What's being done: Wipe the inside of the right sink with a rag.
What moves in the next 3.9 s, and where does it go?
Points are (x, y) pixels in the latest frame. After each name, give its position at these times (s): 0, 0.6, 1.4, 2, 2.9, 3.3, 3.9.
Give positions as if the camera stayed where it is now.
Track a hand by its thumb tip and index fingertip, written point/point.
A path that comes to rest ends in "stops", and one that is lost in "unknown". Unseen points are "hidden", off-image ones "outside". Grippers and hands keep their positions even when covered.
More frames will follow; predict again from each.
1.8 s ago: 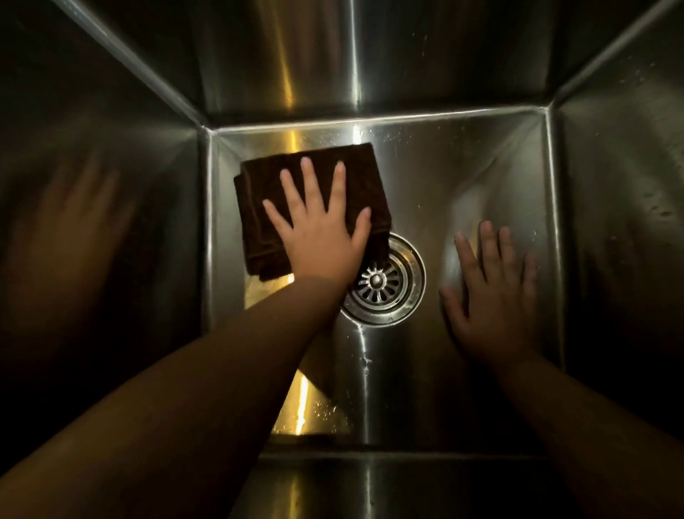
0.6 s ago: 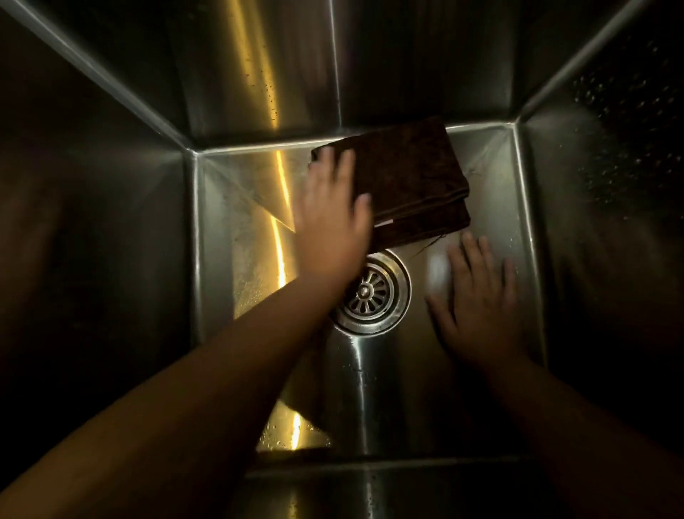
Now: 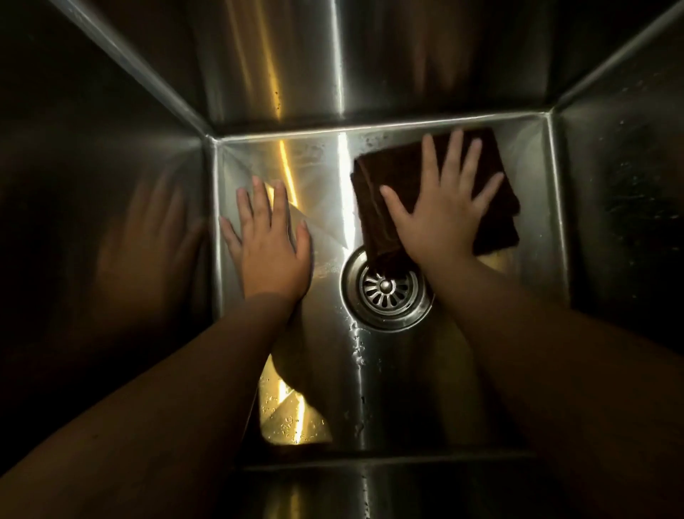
dark brown folded rag: (436, 197) (485, 180) (488, 161) (488, 288) (495, 327) (511, 392) (504, 402)
right hand: (386, 187)/(430, 141) (449, 158)/(500, 123) (451, 167)/(490, 125) (451, 268)/(470, 223) (462, 302)/(482, 258) (468, 386)/(431, 340) (478, 415)/(431, 375)

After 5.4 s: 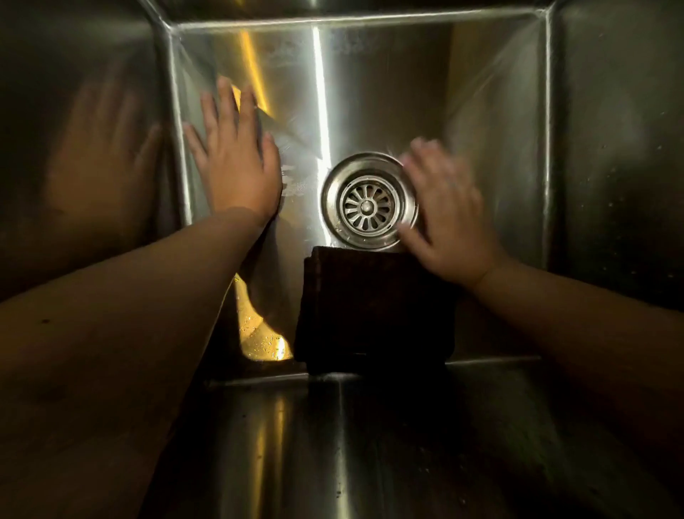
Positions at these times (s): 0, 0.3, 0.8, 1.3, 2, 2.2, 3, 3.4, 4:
dark brown folded rag: (376, 310) (384, 312) (322, 313) (279, 224) (266, 315) (269, 264) (251, 149) (254, 125) (331, 71)
left hand: (264, 131)/(238, 81) (401, 277)/(421, 224) (338, 314)/(365, 265) (294, 216)/(297, 158) (285, 309)/(296, 246) (280, 258)/(273, 193) (277, 152)/(232, 107) (281, 131)/(238, 85) (364, 75)/(317, 33)
right hand: (393, 217)/(406, 156) (444, 185)/(485, 135) (447, 186)/(486, 136) (449, 186)/(490, 135) (449, 184)/(487, 135) stops

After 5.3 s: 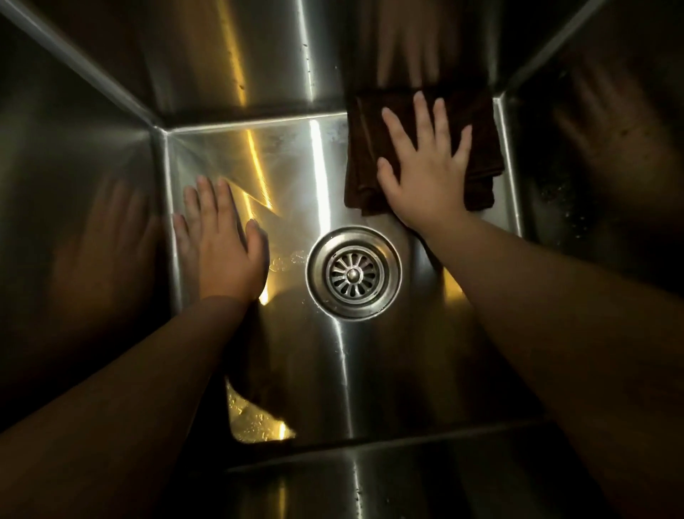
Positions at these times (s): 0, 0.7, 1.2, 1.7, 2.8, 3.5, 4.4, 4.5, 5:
dark brown folded rag: (423, 151) (447, 151) (456, 286) (461, 301) (395, 394) (331, 415) (271, 422) (260, 402) (239, 251)
left hand: (251, 221)/(218, 179) (248, 221)/(215, 177) (252, 222)/(216, 178) (250, 222)/(216, 179) (248, 219)/(216, 178) (247, 221)/(215, 181) (305, 395)/(321, 334) (285, 378)/(289, 316) (228, 210)/(176, 175)
right hand: (384, 164)/(390, 116) (410, 160)/(417, 112) (412, 307)/(426, 249) (434, 308)/(413, 260) (394, 398)/(349, 370) (385, 341)/(354, 298) (434, 254)/(458, 204) stops

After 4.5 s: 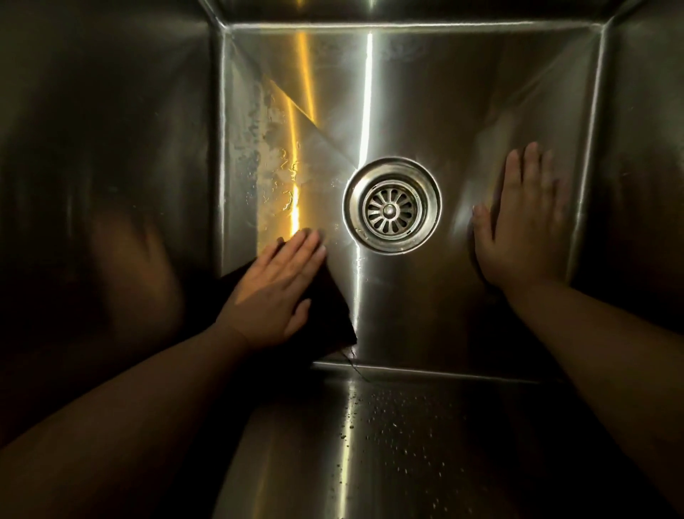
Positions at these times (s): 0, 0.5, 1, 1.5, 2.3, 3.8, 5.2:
dark brown folded rag: (283, 310) (282, 168) (357, 112) (354, 105) (443, 112) (476, 208) (361, 274)
left hand: (308, 297)/(321, 240) (276, 123)/(230, 78) (354, 50)/outside (298, 174)/(269, 127) stops
right hand: (481, 202)/(520, 151) (481, 200)/(520, 151) (478, 204)/(516, 151) (348, 174)/(322, 130) (414, 165)/(431, 126) (404, 242)/(416, 218) (355, 259)/(375, 227)

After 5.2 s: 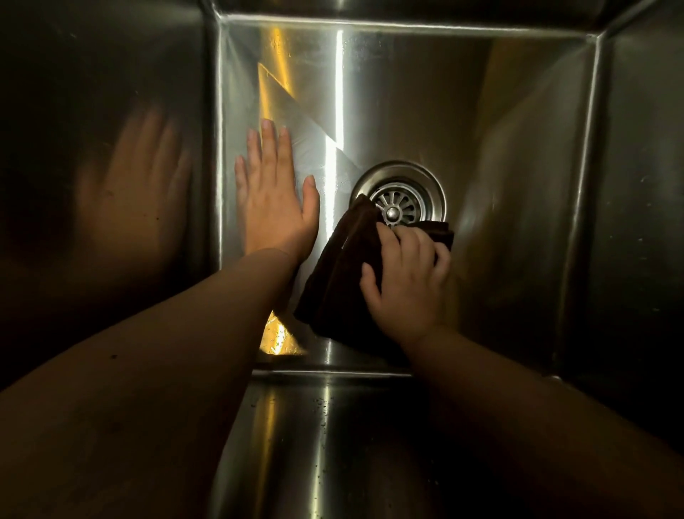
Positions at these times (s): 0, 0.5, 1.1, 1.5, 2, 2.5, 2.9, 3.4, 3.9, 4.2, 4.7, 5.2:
dark brown folded rag: (372, 280) (359, 270) (362, 256) (348, 243) (357, 160) (391, 141) (445, 150) (431, 146) (435, 146) (467, 193) (456, 237) (421, 255)
left hand: (304, 176)/(278, 128) (305, 174)/(279, 127) (364, 234)/(318, 215) (382, 219)/(298, 206) (387, 197)/(401, 108) (384, 200)/(403, 113) (399, 192)/(423, 111) (309, 216)/(294, 163) stops
right hand: (365, 265)/(382, 232) (370, 272)/(372, 221) (482, 187)/(530, 143) (480, 194)/(531, 155) (480, 195)/(532, 154) (479, 194)/(531, 154) (482, 195)/(533, 154) (401, 201)/(389, 184) (409, 204)/(413, 197) (420, 221)/(424, 218) (401, 221)/(414, 200) (410, 264)/(412, 218)

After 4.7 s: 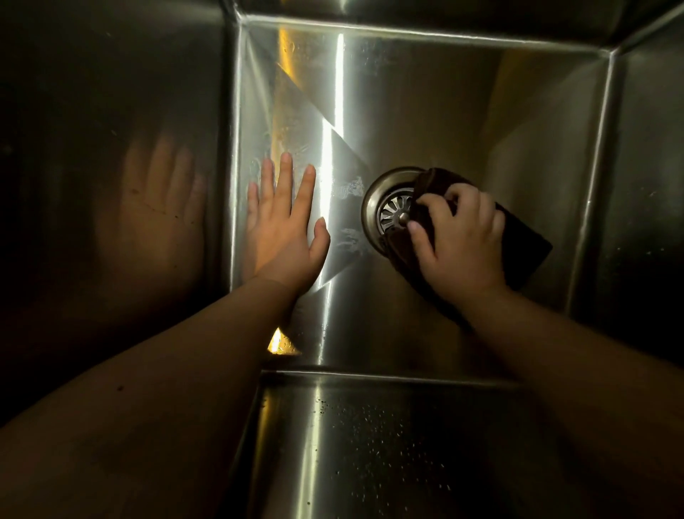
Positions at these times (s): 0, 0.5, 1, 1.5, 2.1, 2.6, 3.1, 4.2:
dark brown folded rag: (465, 242) (429, 259) (413, 277) (379, 302) (374, 291) (298, 165) (326, 167) (510, 230)
left hand: (318, 218)/(305, 164) (318, 218)/(307, 163) (318, 217)/(305, 163) (313, 209)/(305, 159) (385, 323)/(417, 286) (328, 188)/(323, 133) (370, 188)/(368, 133) (364, 209)/(370, 157)
right hand: (411, 225)/(423, 204) (418, 267)/(421, 222) (400, 292)/(411, 241) (391, 322)/(354, 288) (519, 192)/(533, 161) (510, 183)/(522, 155) (480, 200)/(489, 165) (492, 245)/(536, 201)

